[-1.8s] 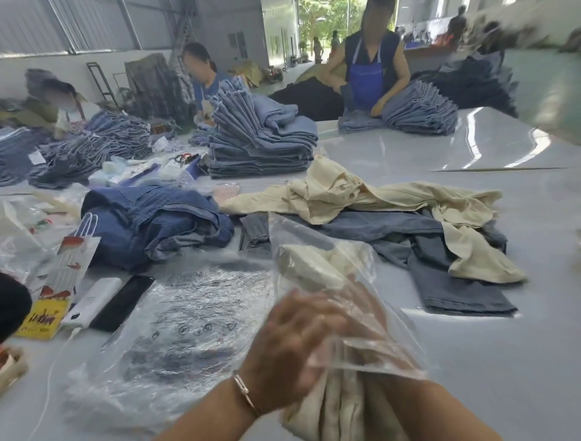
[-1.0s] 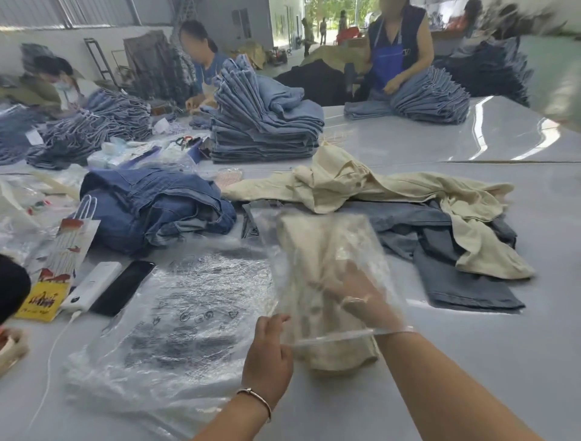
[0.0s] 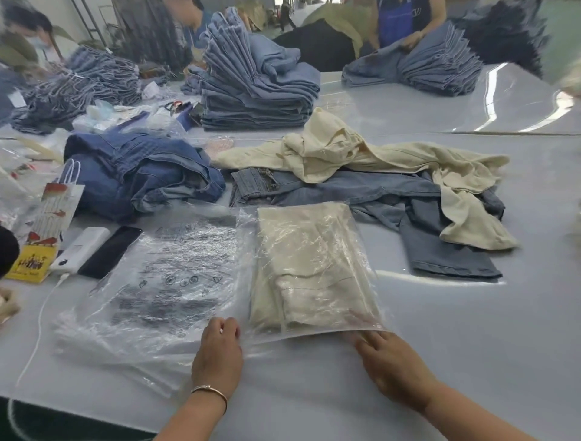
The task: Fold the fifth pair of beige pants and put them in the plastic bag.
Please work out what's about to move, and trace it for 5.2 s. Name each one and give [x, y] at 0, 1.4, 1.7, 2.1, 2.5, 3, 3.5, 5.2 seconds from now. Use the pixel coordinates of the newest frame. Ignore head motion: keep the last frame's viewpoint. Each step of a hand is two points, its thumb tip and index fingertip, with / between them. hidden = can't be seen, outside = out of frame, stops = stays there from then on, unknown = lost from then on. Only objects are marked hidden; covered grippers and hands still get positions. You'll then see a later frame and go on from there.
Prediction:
folded beige pants: [310, 268] [290, 274] [291, 275] [293, 276] [300, 275] [344, 265] outside hidden
clear plastic bag: [307, 275] [287, 285] [291, 283] [291, 283] [297, 280] [339, 270] outside hidden
left hand: [232, 339]/[237, 332] [216, 359]/[212, 362] [216, 355]/[211, 363] [209, 350]/[208, 353] [242, 311]/[230, 302] [328, 283]/[306, 284] outside [425, 137]/[426, 134]
right hand: [362, 342]/[336, 331] [216, 358]/[213, 363] [255, 350]/[251, 355] [391, 344]/[389, 346] [361, 303]/[394, 307] [389, 277]/[395, 276] unknown

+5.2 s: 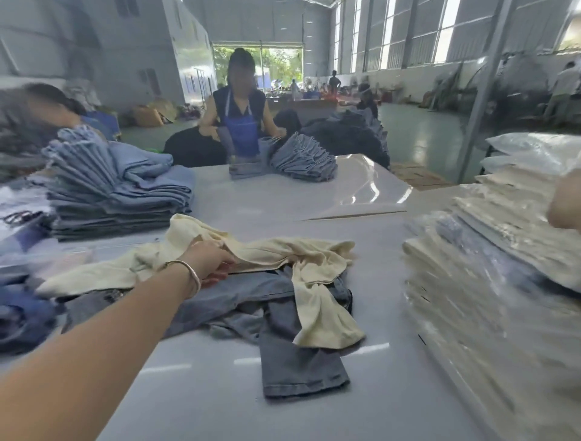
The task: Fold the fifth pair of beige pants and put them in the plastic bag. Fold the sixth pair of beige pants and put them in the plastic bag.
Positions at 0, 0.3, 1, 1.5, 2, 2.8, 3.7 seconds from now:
folded beige pants: hidden outside outside outside outside [497, 192] hidden
clear plastic bag: hidden outside outside outside outside [489, 185] hidden
left hand: [235, 262]/[233, 260] [310, 260]/[309, 264] [562, 219]/[533, 241] outside [521, 163]/[500, 186] [207, 334]/[206, 353] [161, 281]/[161, 283]

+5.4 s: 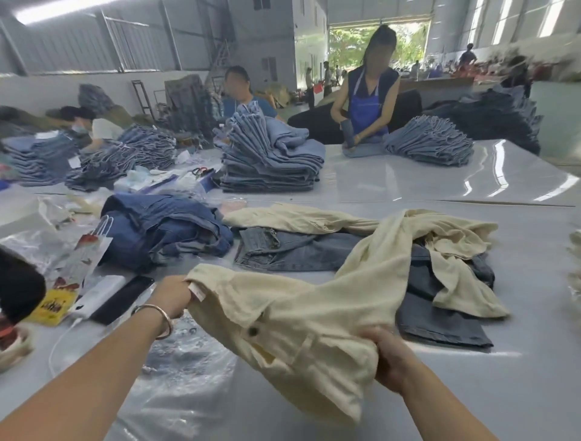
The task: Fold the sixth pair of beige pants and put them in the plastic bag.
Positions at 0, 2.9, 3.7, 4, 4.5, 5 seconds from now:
loose beige pants: [318, 314] [296, 362] [270, 364] [271, 373] [272, 374] [268, 368]
left hand: [187, 289]/[197, 294] [201, 330]/[195, 305] [165, 338]/[167, 332] [150, 357]/[158, 337] [126, 366]/[137, 355] [130, 332]/[123, 324]
right hand: [348, 338]/[344, 334] [286, 381]/[304, 389] [232, 287]/[244, 294] [236, 269]/[228, 292] [221, 274]/[229, 282] [233, 260]/[250, 245]

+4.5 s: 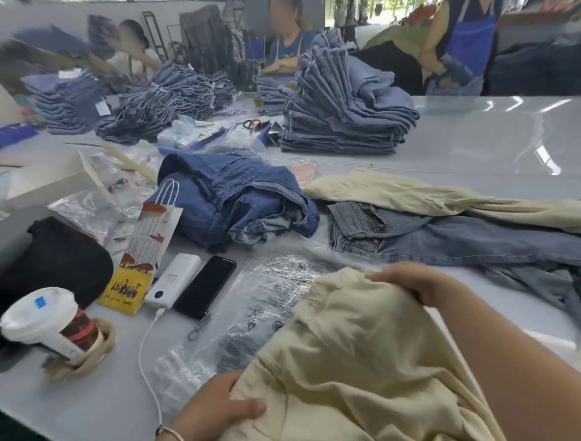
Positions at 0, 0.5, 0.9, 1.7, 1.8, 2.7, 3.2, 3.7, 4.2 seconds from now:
loose beige pants: [368, 373] [357, 359] [377, 374] [480, 400] [494, 408] outside outside [503, 435] [429, 357]
left hand: [269, 411]/[272, 388] [244, 345]/[231, 332] [315, 378]/[306, 382] outside outside outside outside [458, 428]/outside [517, 344]/[523, 323]
right hand: [364, 279]/[364, 285] [363, 255]/[378, 234] [560, 394]/[559, 373] outside outside outside outside outside outside

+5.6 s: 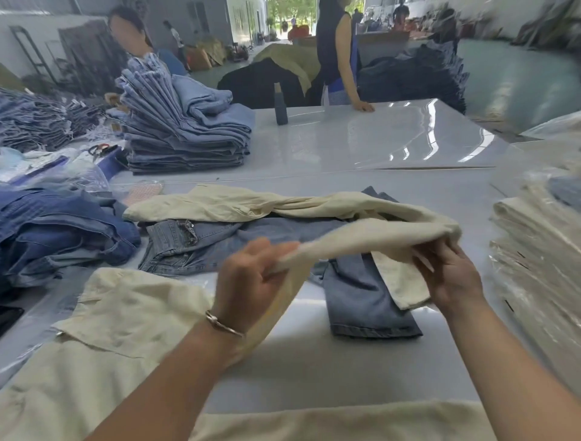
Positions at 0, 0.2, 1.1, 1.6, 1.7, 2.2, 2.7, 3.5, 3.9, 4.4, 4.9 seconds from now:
loose beige pants: [182, 350] [198, 361] [244, 366] [256, 361] [248, 372] [249, 407] [280, 394] [339, 413] [331, 438] outside [302, 408]
left hand: [286, 260]/[297, 240] [314, 374]/[345, 351] [231, 262]/[224, 271] [237, 325]/[232, 326] [221, 349]/[216, 351] [211, 373]/[193, 365] [413, 423]/[403, 409] outside [489, 433]/outside outside [391, 416]/[380, 419]
right hand: [438, 236]/[432, 227] [454, 299]/[431, 315] [456, 280]/[455, 277] [389, 339]/[374, 305] [362, 401]/[351, 363] [336, 430]/[339, 434] [567, 423]/[537, 375] outside outside outside outside

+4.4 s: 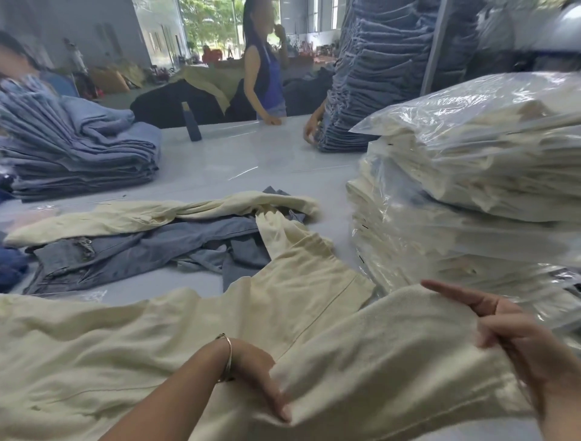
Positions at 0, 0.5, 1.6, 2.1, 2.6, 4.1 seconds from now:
loose beige pants: [200, 364] [175, 361] [23, 399] [15, 386] outside outside
left hand: [289, 415]/[289, 411] [261, 355]/[250, 358] outside outside outside outside
right hand: [480, 351]/[418, 291] [346, 358]/[343, 340] [70, 329]/[81, 305] [68, 310]/[78, 307] [44, 278]/[52, 276] outside

